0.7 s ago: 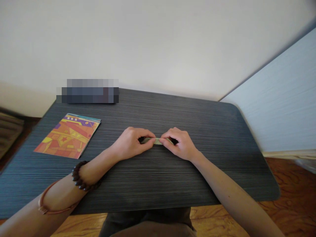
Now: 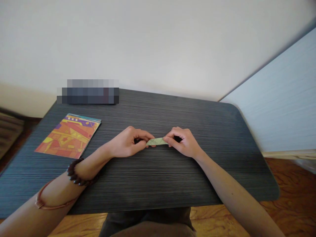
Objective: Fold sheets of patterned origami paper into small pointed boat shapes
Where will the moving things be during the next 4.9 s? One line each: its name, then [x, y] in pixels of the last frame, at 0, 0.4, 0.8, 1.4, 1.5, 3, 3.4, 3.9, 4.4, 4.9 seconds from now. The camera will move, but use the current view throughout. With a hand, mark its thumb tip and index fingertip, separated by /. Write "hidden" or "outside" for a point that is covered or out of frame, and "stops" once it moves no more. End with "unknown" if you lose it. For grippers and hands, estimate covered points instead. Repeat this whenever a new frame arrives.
green origami paper boat: [157, 142] [158, 141] [158, 142] [158, 138] [156, 138] [156, 135] [155, 135] stops
left hand: [146, 143]/[156, 143] [149, 140]/[153, 142] [145, 141]/[154, 143] [153, 140]/[156, 143] [151, 138]/[157, 141] [149, 135]/[152, 134] [148, 136]/[153, 134] [149, 137]/[154, 134] [150, 139]/[156, 135] [150, 140]/[155, 135]
right hand: [165, 139]/[166, 143] [164, 140]/[163, 143] [167, 141]/[162, 143] [164, 140]/[160, 135] [166, 140]/[160, 132] [166, 137]/[163, 135] [165, 137]/[162, 136] stops

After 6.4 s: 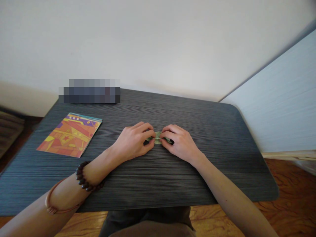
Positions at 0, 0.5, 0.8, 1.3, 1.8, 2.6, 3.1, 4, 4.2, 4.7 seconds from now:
right hand: [161, 139]/[161, 139] [163, 143]/[159, 140] [163, 141]/[161, 140] [165, 141]/[167, 140] [164, 141]/[169, 140] [163, 141]/[161, 138] stops

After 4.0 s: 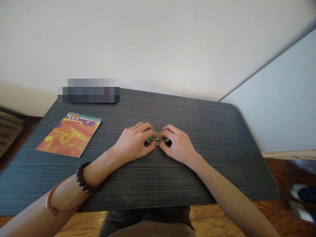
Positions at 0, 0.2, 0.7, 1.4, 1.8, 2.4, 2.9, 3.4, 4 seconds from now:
green origami paper boat: [158, 139] [158, 139] [158, 139] [158, 137] [157, 138] [157, 135] [156, 137] [158, 134] [176, 116]
left hand: [154, 141]/[156, 137] [154, 140]/[155, 138] [153, 139]/[155, 138] [147, 140]/[146, 138] [148, 139]/[146, 139] [146, 144]/[144, 135] [147, 136]/[145, 134] [146, 135]/[144, 131] [148, 130]/[147, 128]
right hand: [162, 140]/[160, 139] [162, 140]/[161, 139] [162, 143]/[160, 138] [168, 142]/[167, 138] [165, 143]/[165, 138] [170, 136]/[166, 133] [167, 140]/[165, 139] [170, 137]/[168, 128] [190, 117]/[187, 115]

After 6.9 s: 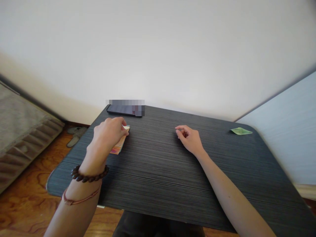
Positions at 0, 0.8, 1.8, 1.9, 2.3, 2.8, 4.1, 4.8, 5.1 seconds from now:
orange and purple patterned paper sheet: [119, 140] [177, 138] [178, 141] [177, 140] [177, 141] [176, 142] stops
left hand: [128, 129]/[125, 127] [175, 131]/[170, 127] [172, 139]/[171, 137] [172, 138]/[171, 137] [173, 137]/[171, 137] [173, 137]/[172, 137] [173, 138]/[171, 139] stops
right hand: [178, 132]/[176, 130] [179, 142]/[179, 135] [186, 142]/[179, 134] [182, 142]/[178, 137] [179, 143]/[178, 139] [181, 139]/[178, 140] [181, 140]/[178, 143] stops

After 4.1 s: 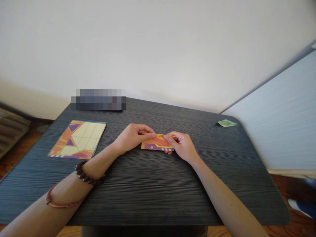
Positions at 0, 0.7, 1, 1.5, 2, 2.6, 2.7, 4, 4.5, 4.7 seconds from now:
orange and purple patterned paper sheet: [158, 142] [157, 143] [158, 144] [156, 147] [156, 147] [155, 147] [155, 147] [157, 149] [161, 148] [162, 147]
left hand: [156, 136]/[155, 136] [156, 136]/[155, 138] [157, 137]/[157, 138] [156, 138]/[156, 141] [155, 140]/[156, 141] [154, 139]/[155, 141] [154, 139]/[155, 140] [152, 141]/[152, 143] [148, 142]/[150, 143] [146, 141]/[148, 143]
right hand: [165, 138]/[162, 140] [164, 139]/[162, 143] [163, 139]/[162, 143] [161, 140]/[160, 141] [161, 142]/[159, 142] [168, 143]/[162, 142] [169, 143]/[163, 142] [163, 142]/[161, 144] [166, 142]/[163, 144] [168, 141]/[166, 143]

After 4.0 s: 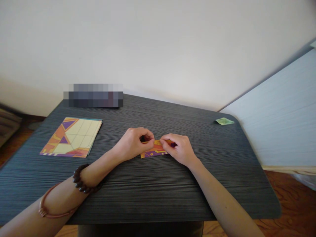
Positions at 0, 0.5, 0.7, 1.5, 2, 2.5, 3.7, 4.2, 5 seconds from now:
left hand: [151, 141]/[152, 143] [147, 141]/[149, 143] [146, 141]/[147, 143] [151, 138]/[150, 140] [147, 137]/[150, 136] [151, 145]/[157, 141] [151, 143]/[158, 137] stops
right hand: [163, 142]/[160, 144] [166, 142]/[163, 144] [168, 141]/[165, 143] [160, 141]/[161, 144] [164, 140]/[168, 147] [162, 139]/[165, 137] [167, 149]/[158, 143] stops

